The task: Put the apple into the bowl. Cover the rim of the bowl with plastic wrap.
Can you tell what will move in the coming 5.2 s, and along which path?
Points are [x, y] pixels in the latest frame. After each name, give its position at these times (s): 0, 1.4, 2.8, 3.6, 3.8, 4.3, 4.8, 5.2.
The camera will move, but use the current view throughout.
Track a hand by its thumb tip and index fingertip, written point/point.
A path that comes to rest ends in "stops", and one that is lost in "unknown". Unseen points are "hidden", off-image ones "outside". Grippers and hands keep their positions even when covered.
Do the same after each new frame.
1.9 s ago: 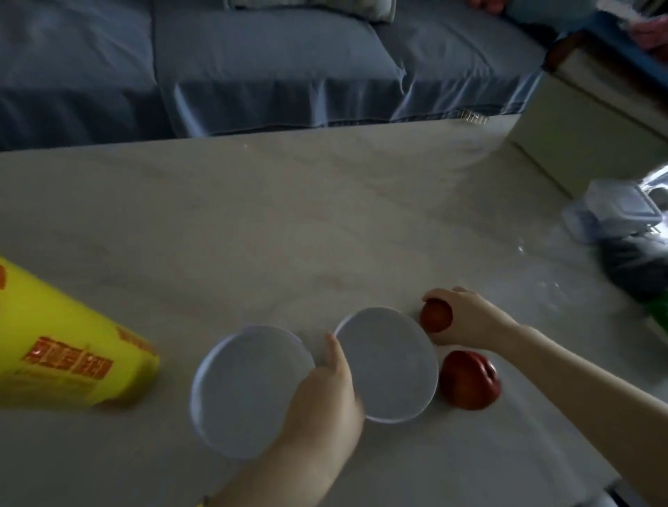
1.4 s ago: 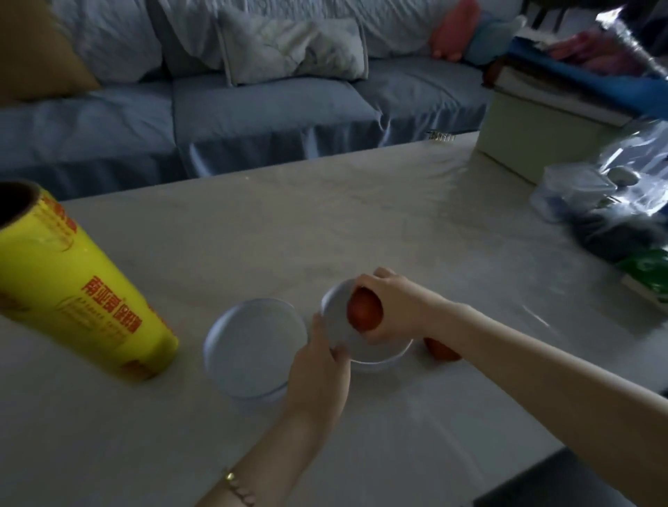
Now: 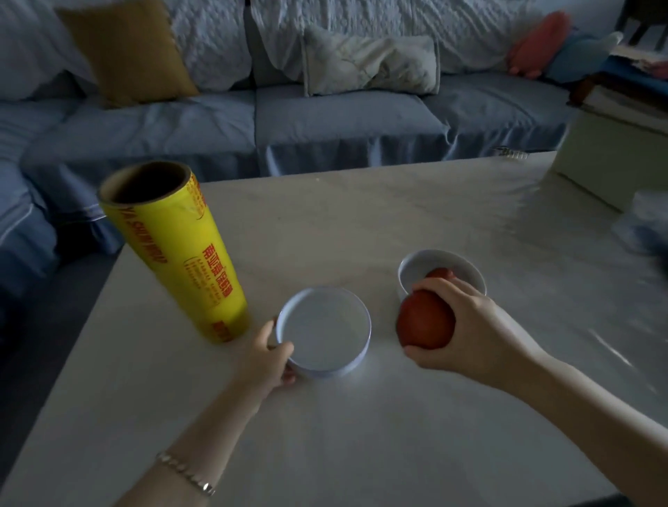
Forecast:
large red apple: [426, 320] [332, 365] stops
yellow roll of plastic wrap: [186, 256] [201, 344] [267, 401] [273, 400] [272, 399] [260, 408] [257, 413] [253, 418]
white bowl: [324, 331] [331, 371] stops
left hand: [291, 343]/[281, 319] [234, 324]/[196, 269] [319, 418]/[267, 303] [319, 425]/[273, 323] [318, 428]/[270, 321] [302, 427]/[266, 327] [302, 433]/[255, 330] [297, 438]/[254, 331]
right hand: [397, 353]/[402, 285] [246, 297]/[278, 235] [349, 303]/[343, 309] [344, 315]/[345, 317] [340, 307]/[342, 302] [344, 325]/[340, 330] [332, 323]/[329, 318] [335, 330]/[332, 333]

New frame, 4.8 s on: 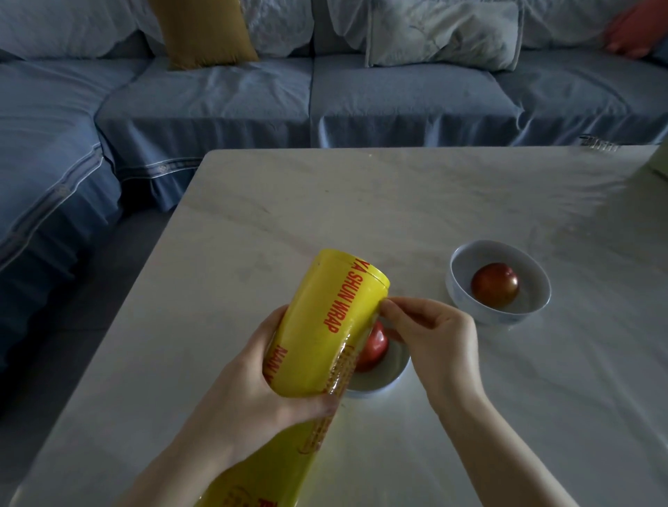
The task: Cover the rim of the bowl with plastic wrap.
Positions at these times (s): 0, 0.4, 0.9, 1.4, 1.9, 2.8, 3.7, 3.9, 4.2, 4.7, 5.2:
yellow roll of plastic wrap: [297, 382] [292, 386] [300, 380] [310, 368] [342, 337] [321, 309] [339, 299] [373, 299] [376, 299] [336, 292] [328, 312]
clear sheet of plastic wrap: hidden hidden hidden [388, 308] [419, 277] [382, 291] [398, 280] [432, 283] [447, 290] [405, 317] [380, 345]
left hand: [343, 411]/[301, 300] [337, 415]/[300, 300] [351, 406]/[298, 290] [368, 379]/[310, 268] [390, 364]/[339, 254] [345, 323]/[307, 234] [376, 287]/[309, 246] [385, 290]/[366, 260] [394, 301]/[364, 230] [372, 306]/[335, 207] [368, 322]/[336, 232]
right hand: [379, 304]/[378, 298] [381, 311]/[378, 314] [374, 298]/[373, 312] [354, 343]/[364, 332] [384, 286]/[388, 306] [349, 344]/[355, 324] [374, 319]/[361, 352] [422, 306]/[395, 290] [447, 301]/[408, 298] [466, 316]/[466, 367] [430, 344]/[439, 380]

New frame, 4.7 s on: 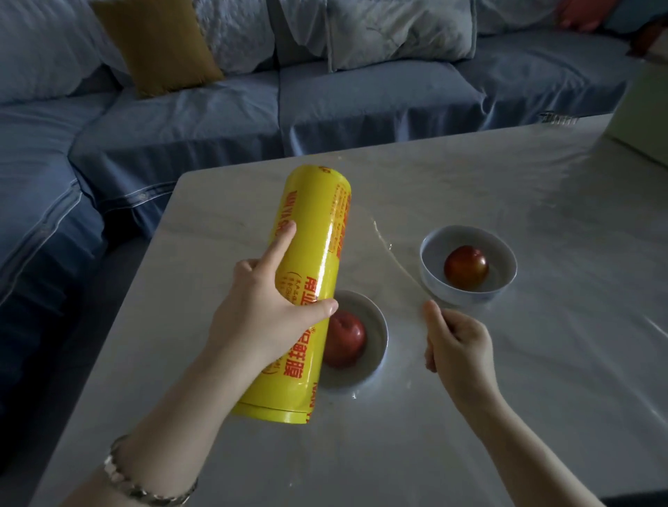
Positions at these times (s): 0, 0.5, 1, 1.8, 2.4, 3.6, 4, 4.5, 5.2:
yellow roll of plastic wrap: [301, 293] [298, 313] [300, 315] [291, 317] [248, 344] [257, 377] [244, 385] [249, 384] [253, 386]
clear sheet of plastic wrap: [376, 308] [359, 340] [354, 344] [352, 343] [340, 346] [352, 353] [356, 354] [362, 353] [357, 356]
white bowl: [342, 340] [342, 340] [342, 340] [335, 342] [329, 344] [343, 347] [351, 347] stops
left hand: [337, 302]/[290, 212] [338, 318]/[297, 236] [340, 316]/[303, 237] [321, 303]/[296, 288] [266, 312]/[238, 289] [276, 339]/[233, 306] [275, 346]/[217, 306] [283, 324]/[211, 294] [282, 328]/[226, 290]
right hand: [431, 300]/[437, 348] [408, 331]/[418, 365] [392, 343]/[383, 324] [385, 326]/[382, 352] [385, 331]/[385, 352] [306, 372]/[312, 299] [317, 374]/[316, 302] [273, 303]/[288, 263] [282, 317]/[293, 301]

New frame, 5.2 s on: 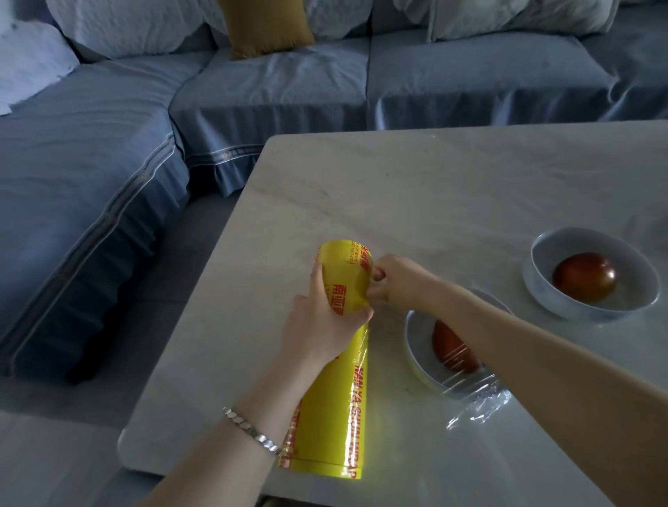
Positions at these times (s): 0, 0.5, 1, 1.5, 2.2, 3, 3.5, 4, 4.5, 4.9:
yellow roll of plastic wrap: [334, 355] [330, 354] [334, 354] [329, 353] [331, 353] [330, 352] [330, 351] [329, 351] [328, 347] [324, 316]
left hand: [370, 305]/[316, 257] [371, 302]/[316, 258] [371, 301]/[315, 258] [353, 286]/[312, 258] [349, 282]/[313, 258] [349, 283]/[310, 257] [348, 286]/[311, 259] [356, 293]/[314, 267] [367, 320]/[318, 283] [359, 293]/[310, 254]
right hand: [367, 294]/[384, 280] [365, 274]/[382, 270] [387, 254]/[393, 261] [384, 294]/[365, 274] [364, 312]/[387, 311] [387, 259]/[377, 271] [355, 365]/[385, 357] [378, 287]/[370, 299] [339, 369]/[362, 362] [349, 357]/[375, 355]

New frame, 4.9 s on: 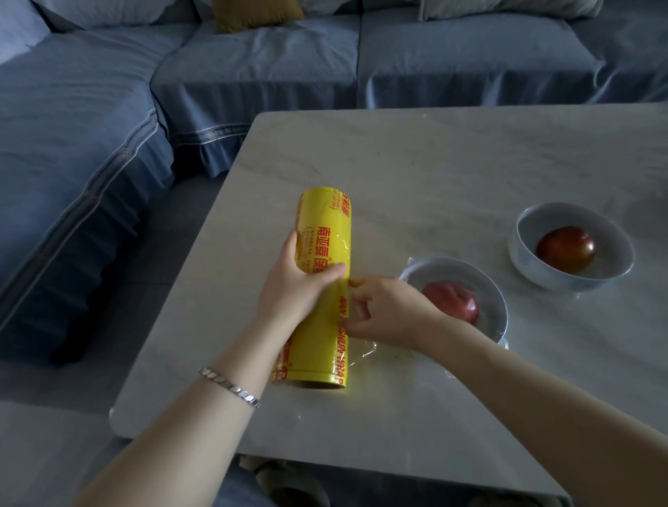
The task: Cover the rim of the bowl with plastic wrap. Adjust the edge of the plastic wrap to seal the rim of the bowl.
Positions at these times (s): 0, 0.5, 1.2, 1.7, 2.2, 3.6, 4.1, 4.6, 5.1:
yellow roll of plastic wrap: [317, 287] [313, 288] [310, 288] [312, 288] [310, 288] [305, 275] [297, 158] stops
clear sheet of plastic wrap: [443, 314] [442, 315] [443, 314] [442, 315] [445, 312] [433, 320] [433, 320] [437, 321] [409, 337]
white bowl: [452, 308] [452, 308] [452, 308] [452, 308] [452, 308] [452, 308] [452, 308] [451, 310] [420, 331]
left hand: [352, 263]/[302, 227] [341, 261]/[294, 231] [334, 260]/[289, 233] [336, 261]/[290, 232] [333, 261]/[294, 235] [332, 254]/[302, 228] [330, 180]/[266, 150] [315, 212]/[263, 193] [394, 270]/[392, 286]
right hand: [342, 326]/[367, 322] [347, 295]/[339, 292] [318, 340]/[342, 348] [351, 328]/[375, 336] [360, 344]/[384, 309] [363, 200]/[339, 221] [479, 267]/[474, 252] [484, 276]/[470, 284] [459, 324]/[473, 293]

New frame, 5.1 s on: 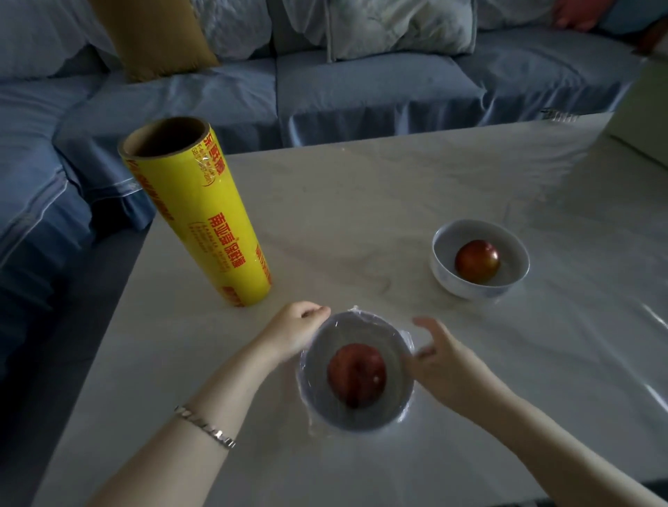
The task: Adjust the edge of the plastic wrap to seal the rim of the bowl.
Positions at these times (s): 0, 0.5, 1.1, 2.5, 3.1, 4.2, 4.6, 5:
left hand: [329, 308]/[330, 324] [326, 304]/[326, 314] [318, 290]/[313, 304] [327, 292]/[309, 312] [337, 305]/[304, 323] [304, 289]/[292, 318] [319, 311]/[310, 336] [384, 387]/[347, 305]
right hand: [394, 353]/[404, 318] [374, 315]/[373, 313] [402, 293]/[399, 303] [362, 274]/[364, 297] [342, 304]/[383, 302] [357, 281]/[385, 297] [352, 302]/[376, 320] [375, 313]/[380, 324]

